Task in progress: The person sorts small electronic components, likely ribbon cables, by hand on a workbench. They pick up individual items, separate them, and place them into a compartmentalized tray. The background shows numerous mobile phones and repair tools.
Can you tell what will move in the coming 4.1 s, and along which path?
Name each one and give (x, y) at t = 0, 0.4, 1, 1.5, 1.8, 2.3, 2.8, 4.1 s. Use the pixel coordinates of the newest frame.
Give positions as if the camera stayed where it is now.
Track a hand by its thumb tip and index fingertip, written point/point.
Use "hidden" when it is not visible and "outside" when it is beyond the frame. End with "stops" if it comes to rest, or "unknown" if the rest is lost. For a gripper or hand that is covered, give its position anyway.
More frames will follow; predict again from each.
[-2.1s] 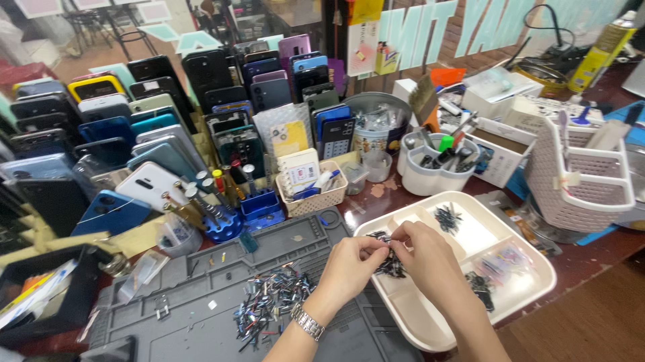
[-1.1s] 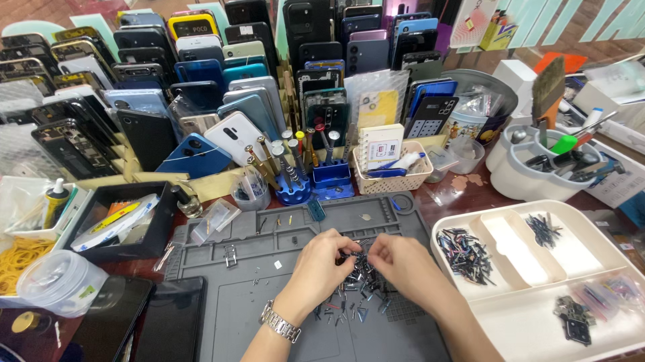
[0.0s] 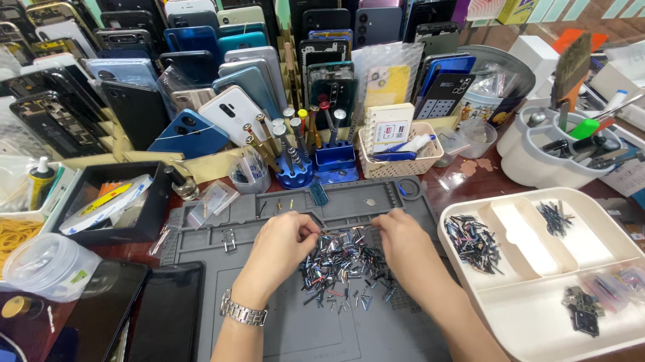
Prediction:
pile of small phone parts: (345, 263) (345, 263) (345, 253) (327, 262) (347, 264) stops
tiny dark phone part: hidden hidden hidden hidden hidden (347, 244) (383, 238) (482, 251)
left hand: (315, 237)/(314, 232) (321, 250)/(322, 245) (301, 211)/(298, 213) (316, 229)/(316, 226) (318, 227)/(314, 226) (338, 238)/(342, 237) (360, 227)/(364, 226) (479, 244)/(460, 251)
right hand: (382, 230)/(375, 224) (359, 253)/(352, 240) (309, 300)/(305, 284) (337, 290)/(337, 278) (332, 293)/(339, 288) (357, 256)/(355, 248) (390, 244)/(389, 236) (490, 256)/(492, 249)

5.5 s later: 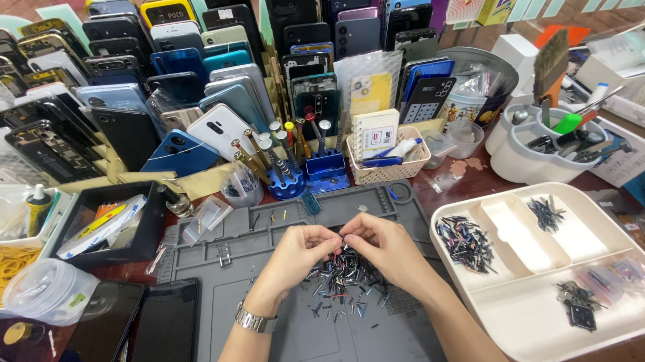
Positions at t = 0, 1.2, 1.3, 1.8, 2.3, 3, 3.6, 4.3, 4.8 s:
tiny dark phone part: (343, 238) (344, 237) (346, 233) (468, 238) hidden hidden hidden hidden hidden
left hand: (338, 242)/(341, 247) (338, 239)/(340, 216) (345, 237)/(345, 215) (461, 248)/(458, 233) (398, 225)/(400, 217) (350, 223)/(350, 215) (333, 260)/(328, 252) (320, 246)/(322, 244) (337, 253)/(331, 250)
right hand: (350, 238)/(346, 236) (349, 233)/(343, 233) (352, 234)/(347, 234) (476, 239)/(476, 237) (486, 253)/(467, 246) (405, 250)/(393, 235) (354, 244)/(353, 239) (341, 262)/(345, 253) (358, 240)/(362, 238)

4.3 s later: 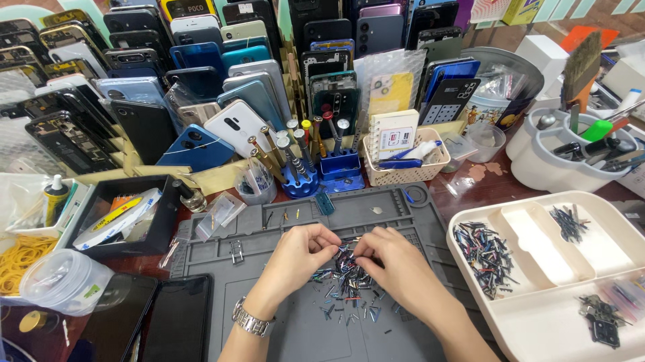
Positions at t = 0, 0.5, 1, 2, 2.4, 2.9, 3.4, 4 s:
tiny dark phone part: hidden hidden (359, 241) (380, 230) (509, 242) hidden hidden hidden
left hand: (335, 248)/(336, 246) (352, 256)/(346, 253) (359, 245)/(359, 248) (376, 238)/(373, 231) (497, 258)/(494, 253) (440, 242)/(435, 235) (363, 264)/(356, 252) (358, 248)/(354, 246)
right hand: (357, 265)/(361, 256) (375, 243)/(379, 241) (364, 245)/(363, 244) (380, 249)/(382, 231) (518, 250)/(511, 239) (447, 254)/(447, 228) (373, 267)/(374, 254) (366, 249)/(372, 246)

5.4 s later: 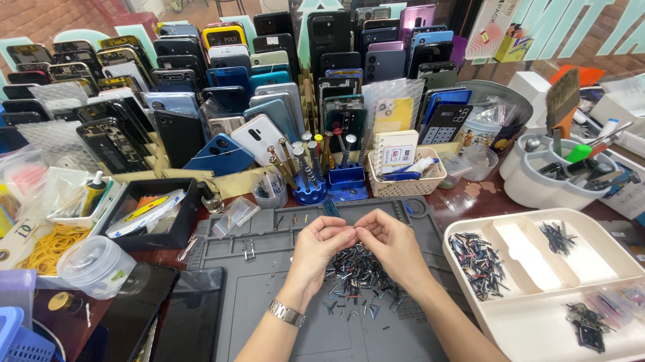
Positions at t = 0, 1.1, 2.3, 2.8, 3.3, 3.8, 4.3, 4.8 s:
tiny dark phone part: (355, 229) (356, 231) (509, 244) hidden hidden hidden hidden hidden
tiny dark phone part: hidden hidden hidden hidden hidden hidden (367, 242) (377, 226)
left hand: (348, 231)/(344, 222) (344, 229)/(342, 225) (508, 244)/(497, 244) (428, 243)/(427, 235) (360, 270)/(353, 256) (359, 260)/(356, 256) (361, 253)/(360, 254) (359, 252)/(358, 248)
right hand: (358, 230)/(357, 229) (361, 231)/(358, 230) (507, 252)/(509, 255) (436, 252)/(441, 240) (370, 269)/(370, 256) (368, 254)/(370, 244) (372, 239)/(369, 233) (385, 227)/(380, 226)

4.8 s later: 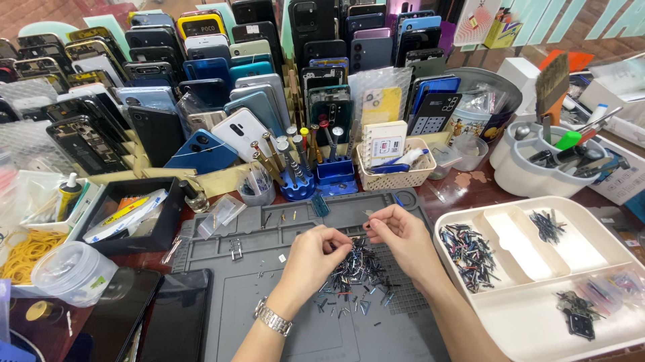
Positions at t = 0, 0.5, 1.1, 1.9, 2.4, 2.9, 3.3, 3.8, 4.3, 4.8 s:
tiny dark phone part: (367, 220) (371, 219) (350, 233) (351, 233) (421, 227) (508, 237) (496, 237) hidden hidden hidden
left hand: (349, 248)/(348, 243) (362, 259)/(357, 254) (343, 235)/(341, 225) (347, 232)/(344, 224) (415, 232)/(418, 222) (505, 232)/(500, 223) (488, 240)/(486, 235) (362, 229)/(361, 225) (345, 259)/(344, 253) (346, 243)/(346, 239)
right hand: (374, 221)/(370, 221) (377, 221)/(372, 218) (356, 244)/(350, 231) (354, 244)/(356, 237) (424, 237)/(426, 227) (511, 249)/(513, 241) (505, 240)/(506, 235) (401, 245)/(400, 239) (363, 245)/(359, 237) (354, 251)/(352, 242)

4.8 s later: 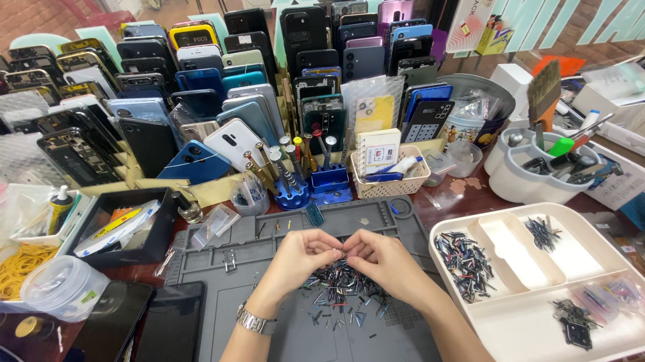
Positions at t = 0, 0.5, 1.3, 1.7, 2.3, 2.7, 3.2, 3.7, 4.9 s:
tiny dark phone part: (344, 251) (341, 247) (346, 245) (349, 248) (341, 242) (348, 245) (457, 235) (497, 260) hidden
left hand: (341, 253)/(341, 249) (333, 248)/(338, 242) (334, 246)/(337, 244) (339, 277)/(332, 267) (336, 252)/(340, 253) (345, 247)/(347, 250) (456, 242)/(454, 246) (492, 266)/(484, 265) (350, 276)/(347, 268)
right hand: (349, 262)/(347, 252) (347, 255)/(348, 248) (349, 245)/(354, 248) (352, 249)/(357, 249) (347, 244)/(347, 244) (351, 248)/(361, 247) (465, 239)/(475, 242) (499, 270)/(506, 262) (360, 269)/(360, 260)

